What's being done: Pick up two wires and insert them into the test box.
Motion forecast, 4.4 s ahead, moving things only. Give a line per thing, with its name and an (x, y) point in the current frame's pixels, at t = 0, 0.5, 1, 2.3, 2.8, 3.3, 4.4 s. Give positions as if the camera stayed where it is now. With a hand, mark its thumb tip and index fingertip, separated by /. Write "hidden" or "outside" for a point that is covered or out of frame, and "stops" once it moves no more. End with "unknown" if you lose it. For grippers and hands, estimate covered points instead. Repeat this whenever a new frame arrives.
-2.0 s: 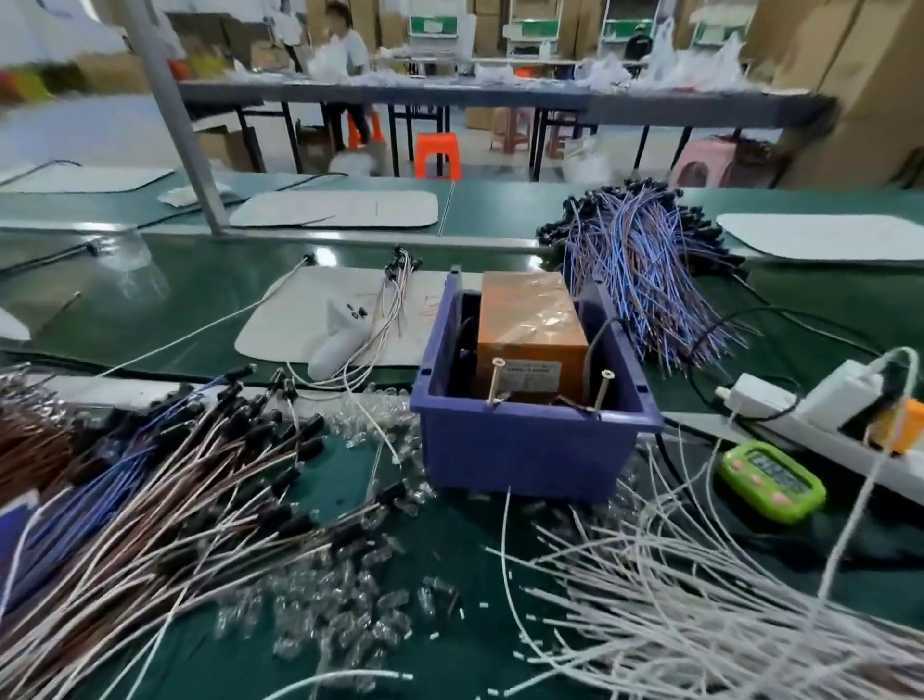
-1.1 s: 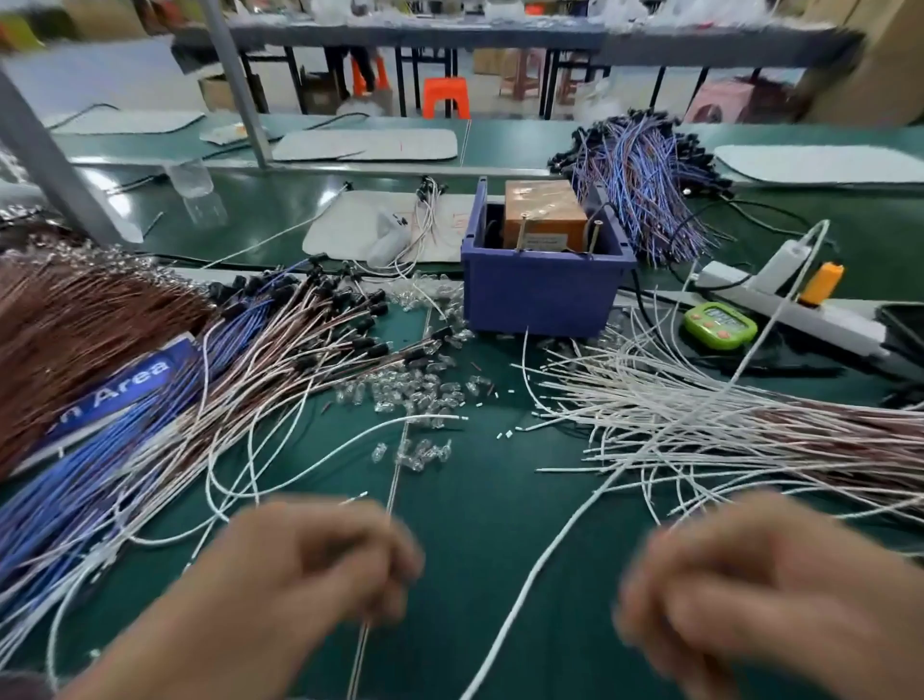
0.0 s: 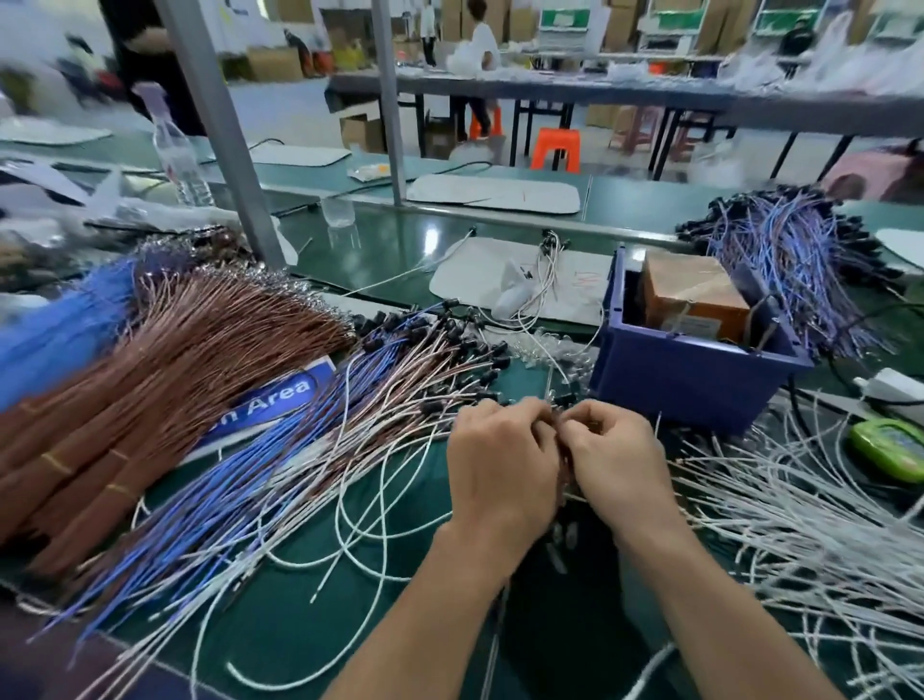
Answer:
white and brown wire pair with black socket: hidden hidden (439, 362) (503, 379) (585, 391) (690, 366) (679, 502)
left hand: (537, 422)/(547, 415) (437, 385)/(435, 372) (424, 384)/(426, 375) (494, 407)/(495, 363) (509, 388)/(515, 367) (681, 374)/(691, 361) (545, 348)/(564, 360)
right hand: (562, 429)/(545, 430) (451, 384)/(428, 362) (473, 345)/(453, 353) (524, 380)/(498, 379) (673, 411)/(651, 408) (697, 373)/(686, 367) (696, 451)/(693, 440)

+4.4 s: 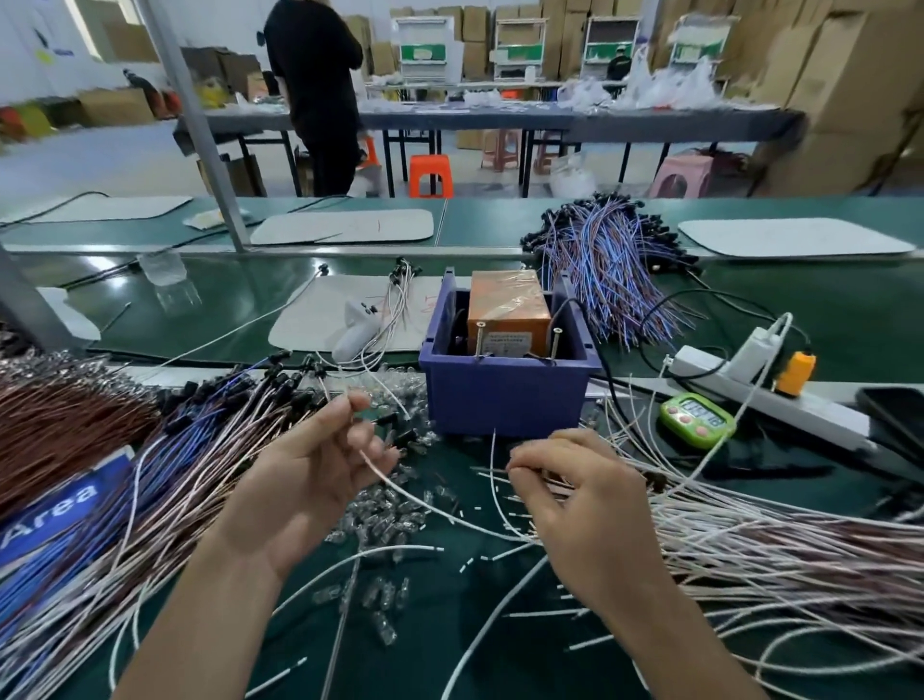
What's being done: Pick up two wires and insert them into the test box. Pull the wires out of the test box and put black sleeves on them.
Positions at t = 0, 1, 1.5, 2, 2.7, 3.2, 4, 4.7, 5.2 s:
white and brown wire pair with black socket: (498, 533) (517, 529) (518, 536) (519, 535) (506, 536) (464, 388) (614, 450) (551, 445) (565, 432)
left hand: (348, 398)/(366, 409) (463, 391)/(467, 399) (454, 390)/(460, 405) (454, 388)/(461, 407) (387, 368)/(404, 384) (353, 367)/(381, 369) (575, 484)/(564, 432) (523, 440)/(518, 438) (494, 416)/(497, 418)
right hand: (513, 473)/(506, 463) (585, 387)/(582, 382) (583, 376)/(585, 377) (580, 365)/(580, 373) (506, 438)/(500, 450) (516, 429)/(509, 429) (704, 364)/(716, 370) (573, 425)/(581, 472) (572, 457)/(558, 462)

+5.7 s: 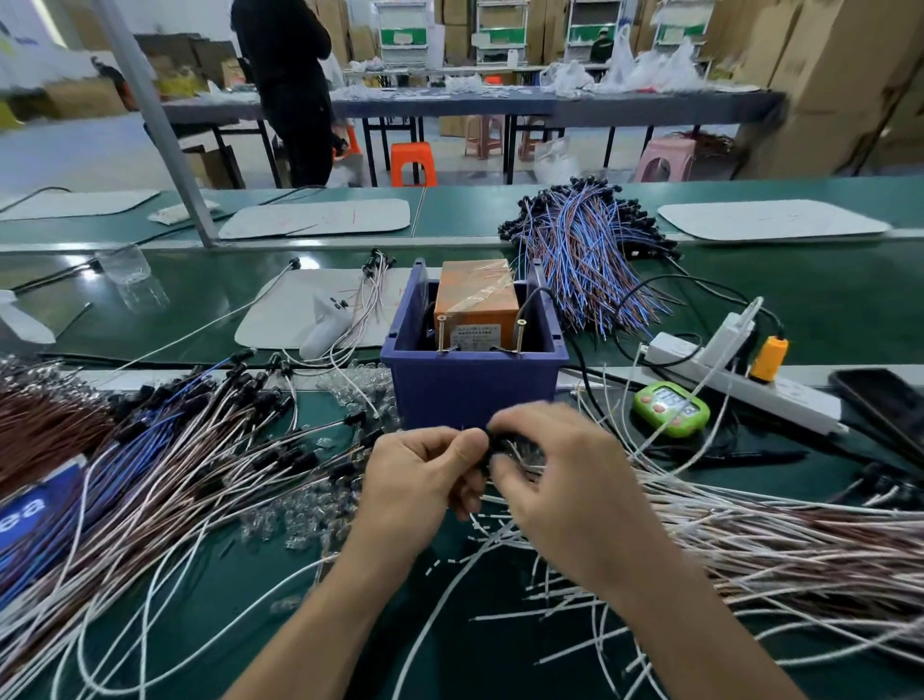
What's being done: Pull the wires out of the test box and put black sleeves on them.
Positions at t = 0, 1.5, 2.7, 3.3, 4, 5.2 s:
white and brown wire pair with black socket: (614, 440) (613, 465) (612, 468) (606, 468) (610, 468) (623, 459)
left hand: (485, 429)/(488, 469) (456, 407)/(460, 437) (377, 442)/(407, 422) (399, 436)/(390, 426) (363, 449)/(380, 424) (458, 422)/(457, 400)
right hand: (494, 454)/(488, 444) (474, 469)/(488, 502) (470, 475)/(487, 504) (477, 461)/(482, 484) (479, 458)/(484, 481) (513, 478)/(490, 457)

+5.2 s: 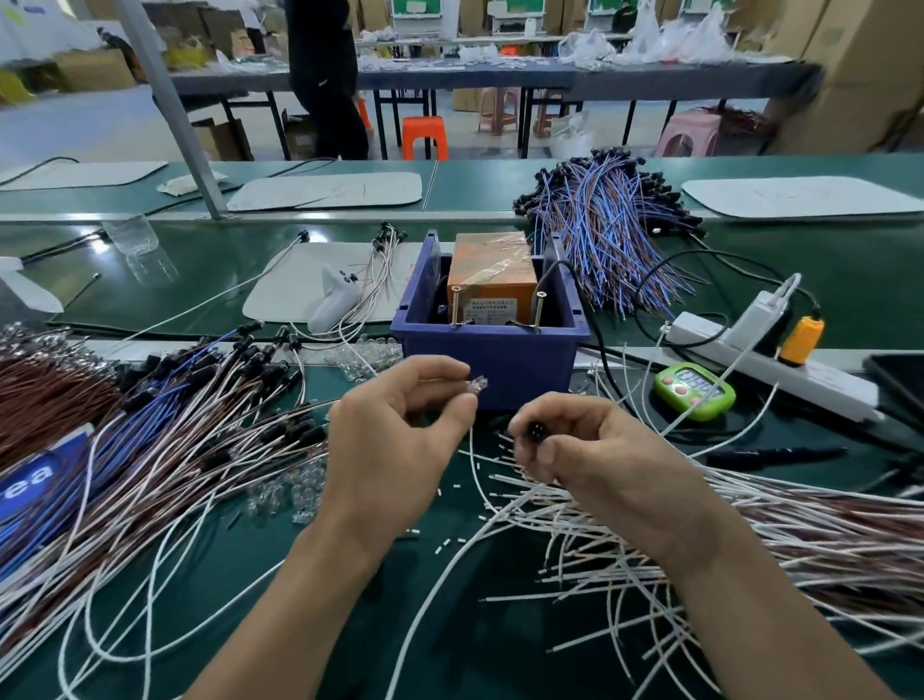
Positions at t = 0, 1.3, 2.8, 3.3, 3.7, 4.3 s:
white and brown wire pair with black socket: (650, 440) (660, 452) (656, 454) (539, 365) (538, 388) (515, 418)
small clear bulb: (478, 384) (507, 428) (501, 424) (650, 235) hidden hidden
left hand: (471, 398)/(471, 375) (506, 422)/(516, 403) (516, 419)/(493, 424) (506, 408)/(510, 405) (480, 398)/(469, 377) (495, 417)/(496, 408)
right hand: (529, 457)/(505, 435) (519, 449)/(505, 420) (501, 437)/(495, 423) (624, 259)/(605, 252) (695, 361)/(667, 348) (527, 422)/(519, 408)

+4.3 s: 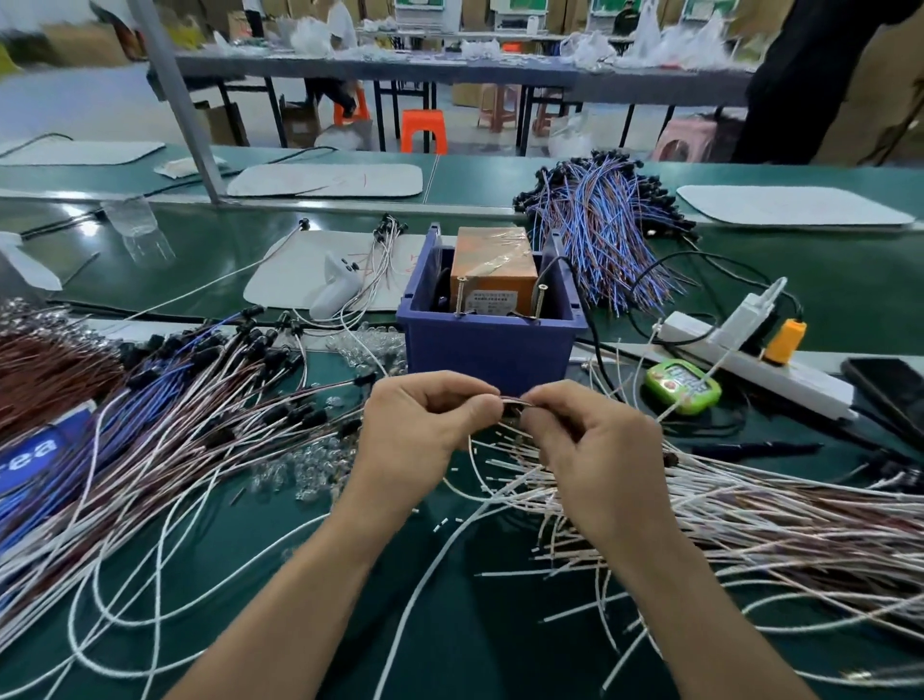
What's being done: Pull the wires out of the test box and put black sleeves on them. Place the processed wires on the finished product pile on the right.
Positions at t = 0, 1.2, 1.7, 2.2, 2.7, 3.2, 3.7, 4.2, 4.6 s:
white and brown wire pair with black socket: (514, 404) (494, 480) (499, 469) (509, 473) (505, 477) (500, 482) (497, 510) (692, 511) (746, 489)
left hand: (495, 403)/(497, 394) (427, 374)/(435, 402) (443, 381)/(442, 409) (442, 378)/(445, 408) (442, 379)/(442, 413) (443, 382)/(442, 412) (438, 385)/(412, 422) (572, 451)/(584, 458) (700, 475)/(723, 467)
right hand: (526, 409)/(519, 394) (582, 363)/(568, 364) (571, 324)/(567, 353) (574, 325)/(580, 362) (569, 326)/(583, 365) (570, 325)/(582, 368) (538, 371)/(545, 395) (829, 428)/(833, 455) (790, 493)/(777, 488)

